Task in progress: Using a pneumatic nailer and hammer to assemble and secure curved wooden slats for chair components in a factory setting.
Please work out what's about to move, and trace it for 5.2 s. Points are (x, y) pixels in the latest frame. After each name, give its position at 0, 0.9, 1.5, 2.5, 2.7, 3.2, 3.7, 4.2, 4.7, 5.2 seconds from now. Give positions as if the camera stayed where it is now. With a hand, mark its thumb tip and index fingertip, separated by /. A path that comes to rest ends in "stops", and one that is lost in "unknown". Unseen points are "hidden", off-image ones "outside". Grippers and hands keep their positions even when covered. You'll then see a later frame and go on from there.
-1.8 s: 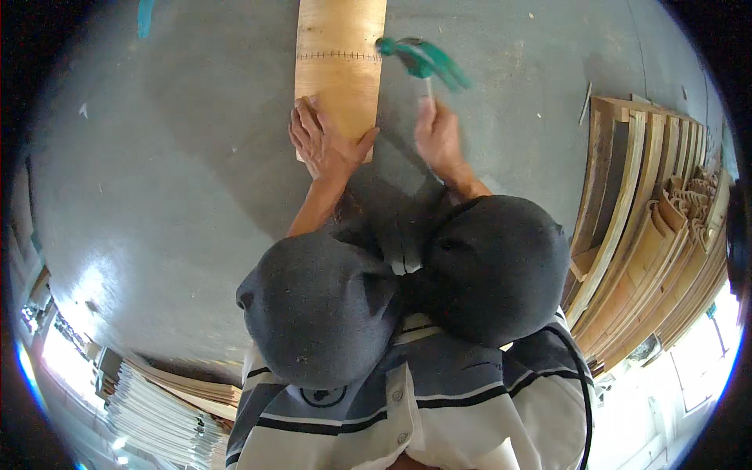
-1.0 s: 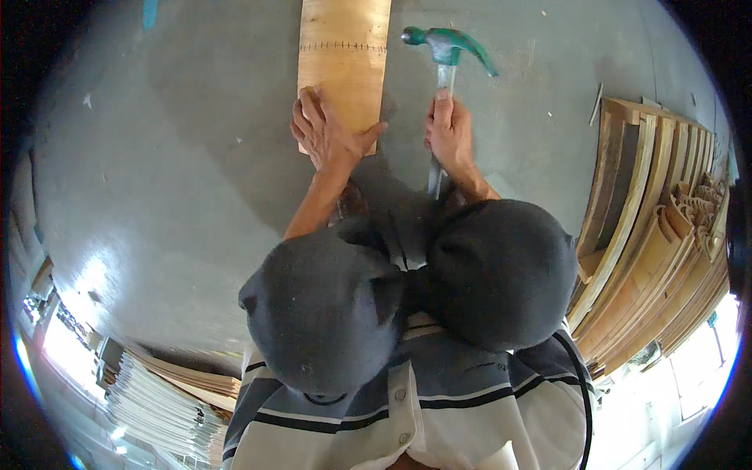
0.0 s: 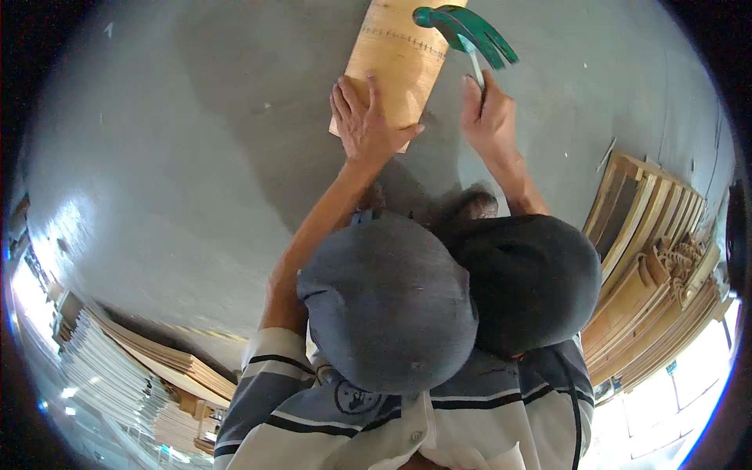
green-headed claw hammer: (472, 56) (387, 23) (507, 64) (554, 193) (558, 194) (537, 180) (569, 207) (523, 301) (490, 308) (493, 305)
curved plywood slat with stapled seam: (402, 45) (411, 17) outside outside outside outside hidden hidden hidden hidden
curved plywood slat with stapled seam: hidden hidden hidden hidden hidden hidden hidden (676, 334) (648, 363) (647, 364)
left hand: (415, 127)/(372, 72) (423, 127)/(383, 75) (411, 116)/(356, 68) (375, 15)/(360, 32) outside outside unknown
right hand: (462, 83)/(470, 83) (412, 32)/(443, 38) (511, 81)/(519, 97) (550, 204)/(540, 210) (554, 206)/(545, 214) (537, 207)/(533, 212) (547, 256)/(534, 263) (517, 307)/(503, 312) (487, 312)/(472, 314) (487, 310)/(473, 310)

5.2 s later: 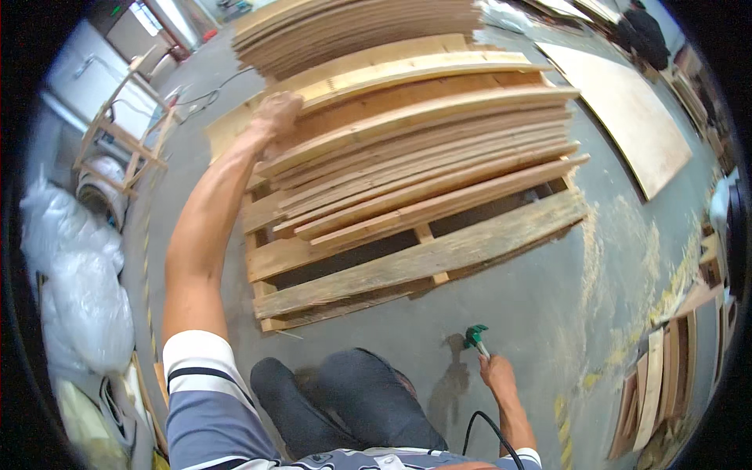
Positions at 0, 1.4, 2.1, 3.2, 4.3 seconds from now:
green-headed claw hammer: (481, 345) (485, 341) (488, 341) hidden (288, 347)
curved plywood slat with stapled seam: (370, 73) (318, 118) (308, 130) (224, 450) (257, 376)
left hand: (291, 115)/(291, 111) (234, 188)/(231, 172) (216, 164)/(220, 159) outside (309, 379)/(310, 380)
right hand: (482, 359)/(490, 367) (485, 351)/(494, 360) (483, 351)/(491, 358) (393, 326)/(415, 325) (294, 355)/(310, 350)

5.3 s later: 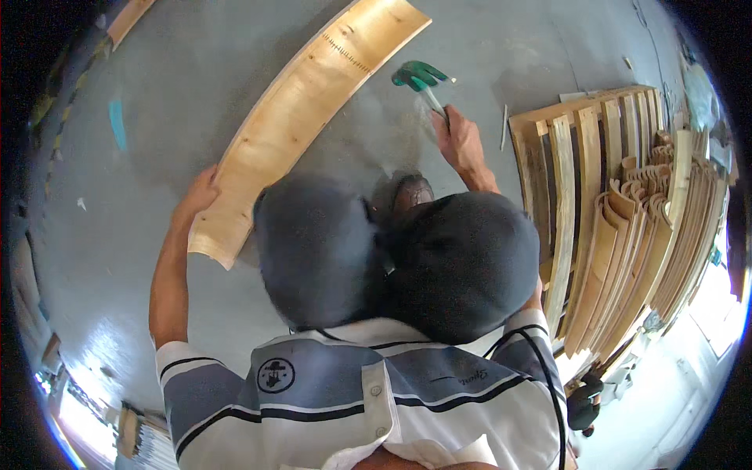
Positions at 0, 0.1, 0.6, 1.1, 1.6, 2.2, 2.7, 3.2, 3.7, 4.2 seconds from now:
green-headed claw hammer: (430, 95) (412, 88) (389, 80) (416, 62) (397, 85) (388, 56) (400, 52) (414, 68) (416, 66) (527, 127)
curved plywood slat with stapled seam: (294, 112) (296, 114) (301, 109) (304, 113) (311, 107) (301, 113) (302, 114) (305, 115) (310, 137) (303, 104)
left hand: (215, 188)/(220, 171) (217, 190)/(221, 173) (245, 164)/(232, 155) (259, 161)/(242, 157) (261, 160)/(248, 153) (260, 161)/(244, 149) (264, 161)/(249, 151) (268, 161)/(252, 155) (287, 152)/(280, 143) (170, 243)/(165, 236)
right hand: (435, 115)/(444, 122) (419, 107)/(430, 113) (397, 97)/(408, 98) (405, 83)/(414, 92) (395, 93)/(406, 97) (380, 76)/(390, 83) (403, 67)/(416, 82) (406, 86)/(416, 97) (430, 102)/(428, 99) (405, 153)/(405, 158)

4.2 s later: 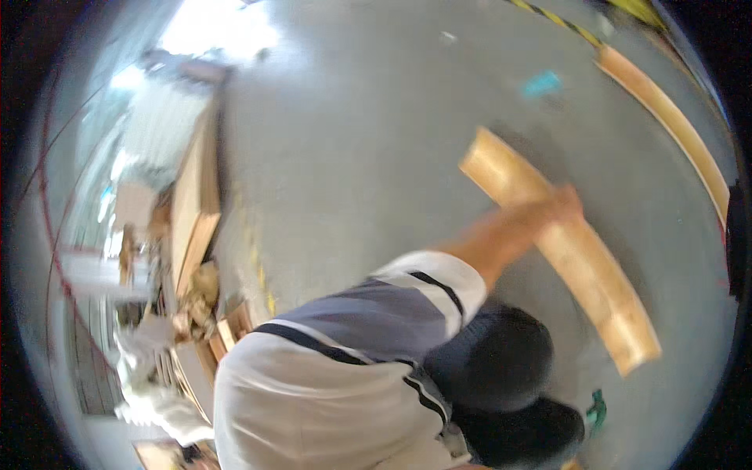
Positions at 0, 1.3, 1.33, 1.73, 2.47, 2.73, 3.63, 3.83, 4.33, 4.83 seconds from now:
green-headed claw hammer: (595, 414) outside (530, 468) (556, 423) (604, 357) (600, 353) (609, 339) (603, 343) (614, 343) (600, 379)
curved plywood slat with stapled seam: (570, 243) (595, 270) (596, 257) (619, 301) stops
left hand: (432, 146)/(435, 139) (565, 284)/(568, 279) (573, 301)/(572, 296) (585, 312)/(594, 309) (571, 291)/(570, 276) (575, 297)/(579, 282) (572, 292)/(575, 277) (575, 296)/(578, 279) (571, 293)/(572, 277) (571, 292)/(572, 272)
right hand: (551, 335)/(544, 336) (509, 455)/(501, 453) (505, 460)/(498, 458) (546, 425)/(540, 430) (595, 362)/(588, 373) (592, 356)/(587, 367) (599, 345)/(594, 352) (597, 346)/(590, 353) (604, 345)/(597, 355) (594, 377)/(584, 386)

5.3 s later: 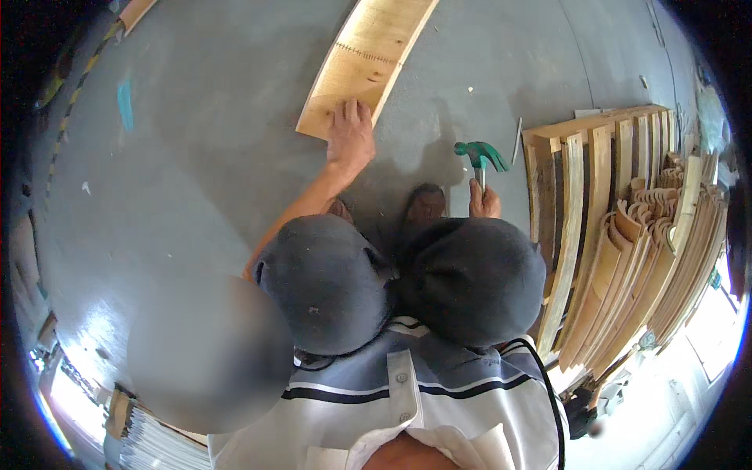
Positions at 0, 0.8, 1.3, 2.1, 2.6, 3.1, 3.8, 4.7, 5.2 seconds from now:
green-headed claw hammer: (481, 174) (445, 115) (417, 101) (397, 79) (381, 69) (336, 54) (305, 44) (409, 50) (406, 110)
curved plywood slat with stapled seam: (371, 45) (359, 60) (353, 64) (346, 61) (346, 64) (347, 54) (346, 56) (347, 65) (357, 69)
left hand: (370, 136)/(360, 104) (335, 140)/(293, 117) (362, 155)/(313, 114) (360, 152)/(309, 113) (359, 153)/(309, 114) (361, 151)/(312, 112) (361, 149)/(310, 110) (362, 131)/(306, 93) (371, 113)/(325, 62)
right hand: (475, 183)/(476, 199) (441, 125)/(451, 140) (413, 106)/(415, 124) (396, 90)/(407, 92) (374, 80)/(394, 86) (341, 61)/(370, 61) (309, 52)/(342, 51) (409, 60)/(435, 74) (402, 110)/(404, 128)

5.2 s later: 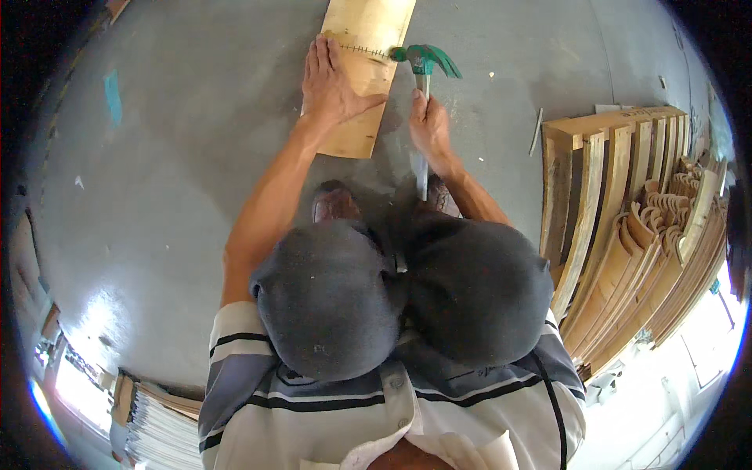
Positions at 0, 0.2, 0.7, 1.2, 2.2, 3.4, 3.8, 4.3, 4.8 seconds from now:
green-headed claw hammer: (422, 92) (437, 89) (419, 100) (431, 96) (494, 141) (490, 132) (502, 142) (490, 133) (497, 137)
curved plywood slat with stapled seam: (367, 45) (359, 45) (360, 45) outside outside (288, 31) (304, 37) (279, 41) outside
left hand: (382, 94)/(331, 37) (378, 96)/(325, 38) (377, 92)/(324, 37) (366, 87)/(314, 39) (339, 112)/(301, 93) (219, 177)/(210, 173) (284, 96)/(314, 88) (266, 73)/(286, 68) (229, 9)/(234, 2)
right hand: (418, 91)/(419, 110) (426, 92)/(416, 112) (410, 96)/(406, 117) (429, 91)/(419, 114) (489, 154)/(488, 163) (480, 148)/(482, 151) (495, 159)/(496, 161) (484, 149)/(487, 156) (488, 148)/(489, 156)

